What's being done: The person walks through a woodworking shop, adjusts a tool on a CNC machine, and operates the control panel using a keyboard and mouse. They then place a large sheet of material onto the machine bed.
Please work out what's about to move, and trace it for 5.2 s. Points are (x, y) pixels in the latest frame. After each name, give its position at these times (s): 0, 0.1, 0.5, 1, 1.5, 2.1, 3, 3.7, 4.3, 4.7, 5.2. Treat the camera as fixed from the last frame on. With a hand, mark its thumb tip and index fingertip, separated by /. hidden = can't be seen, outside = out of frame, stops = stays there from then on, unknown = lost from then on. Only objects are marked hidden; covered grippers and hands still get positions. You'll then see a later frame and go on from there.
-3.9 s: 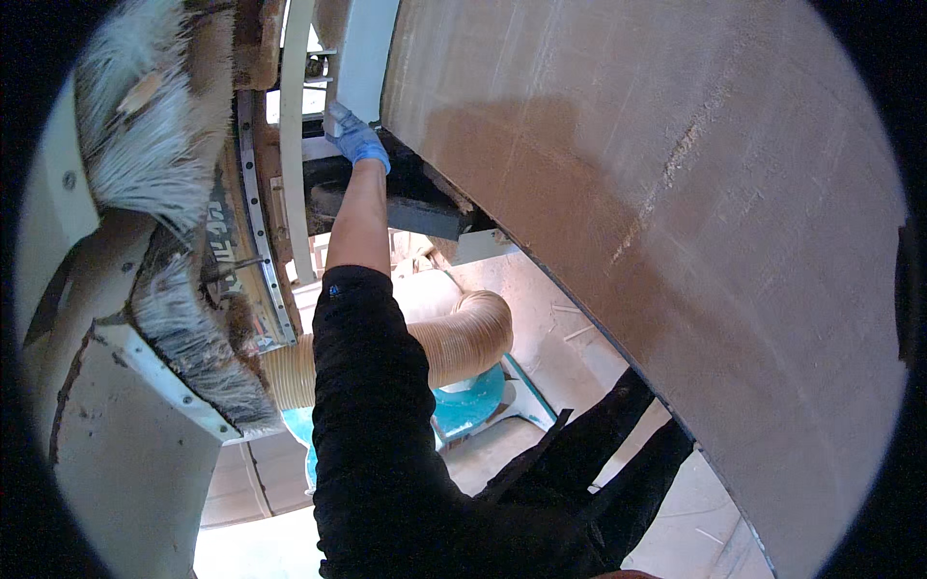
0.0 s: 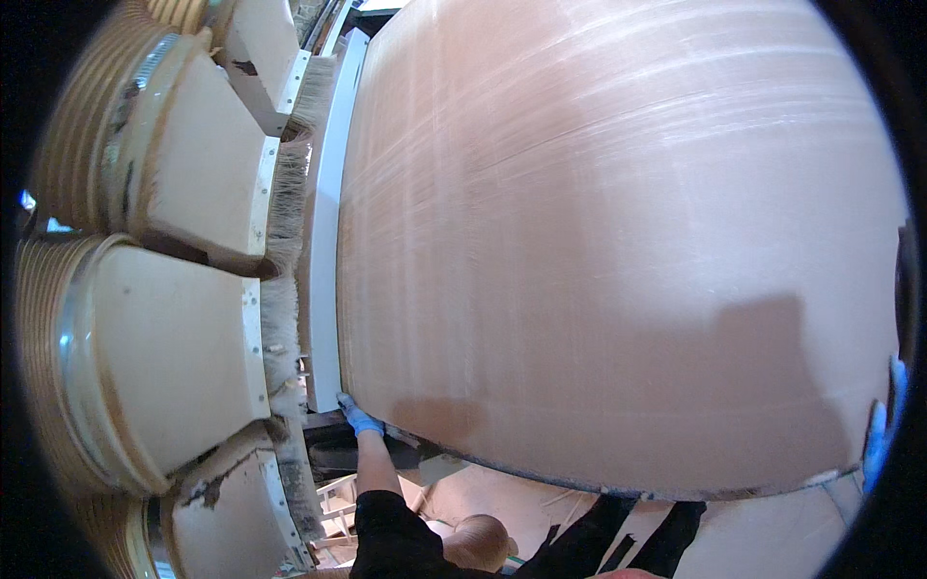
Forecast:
left hand: (339, 392)/(343, 387) (339, 395)/(351, 387) (445, 390)/(441, 383) (683, 469)/(662, 436) (815, 550)/(823, 516) (863, 466)/(859, 453) unknown

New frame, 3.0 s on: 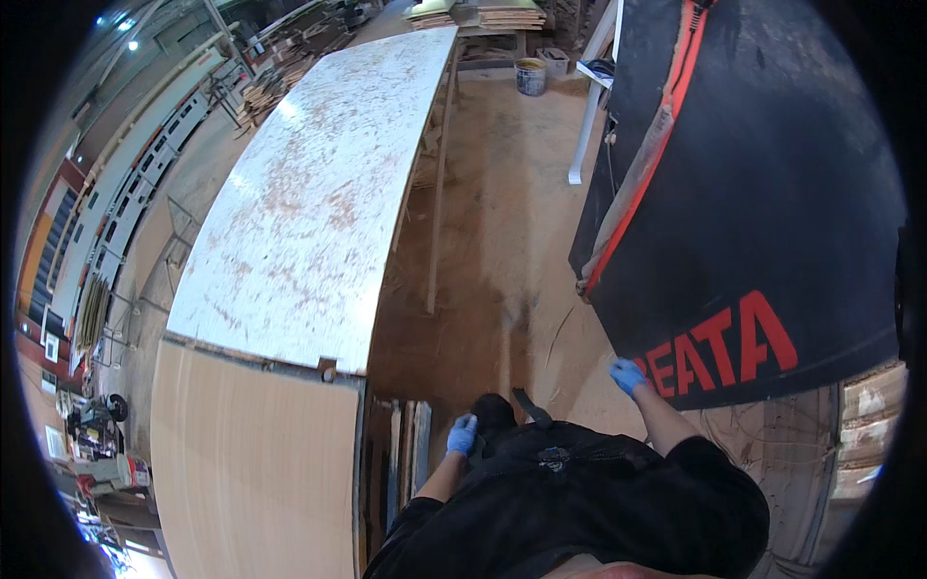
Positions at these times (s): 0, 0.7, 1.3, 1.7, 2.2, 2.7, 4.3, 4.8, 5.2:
black computer mouse: (600, 67) (600, 67) (604, 68) (610, 79) (618, 83) stops
left hand: (476, 416)/(471, 415) (468, 212)/(467, 217) (481, 175)/(481, 176) (542, 120)/(547, 119) (646, 77)/(652, 75) (666, 77)/(669, 77) (667, 78)/(669, 78) (664, 70)/(669, 77) (668, 77)/(673, 83)
right hand: (609, 371)/(610, 374) (566, 173)/(571, 168) (603, 64)/(612, 61) (608, 72)/(618, 70) (608, 77)/(618, 74) stops

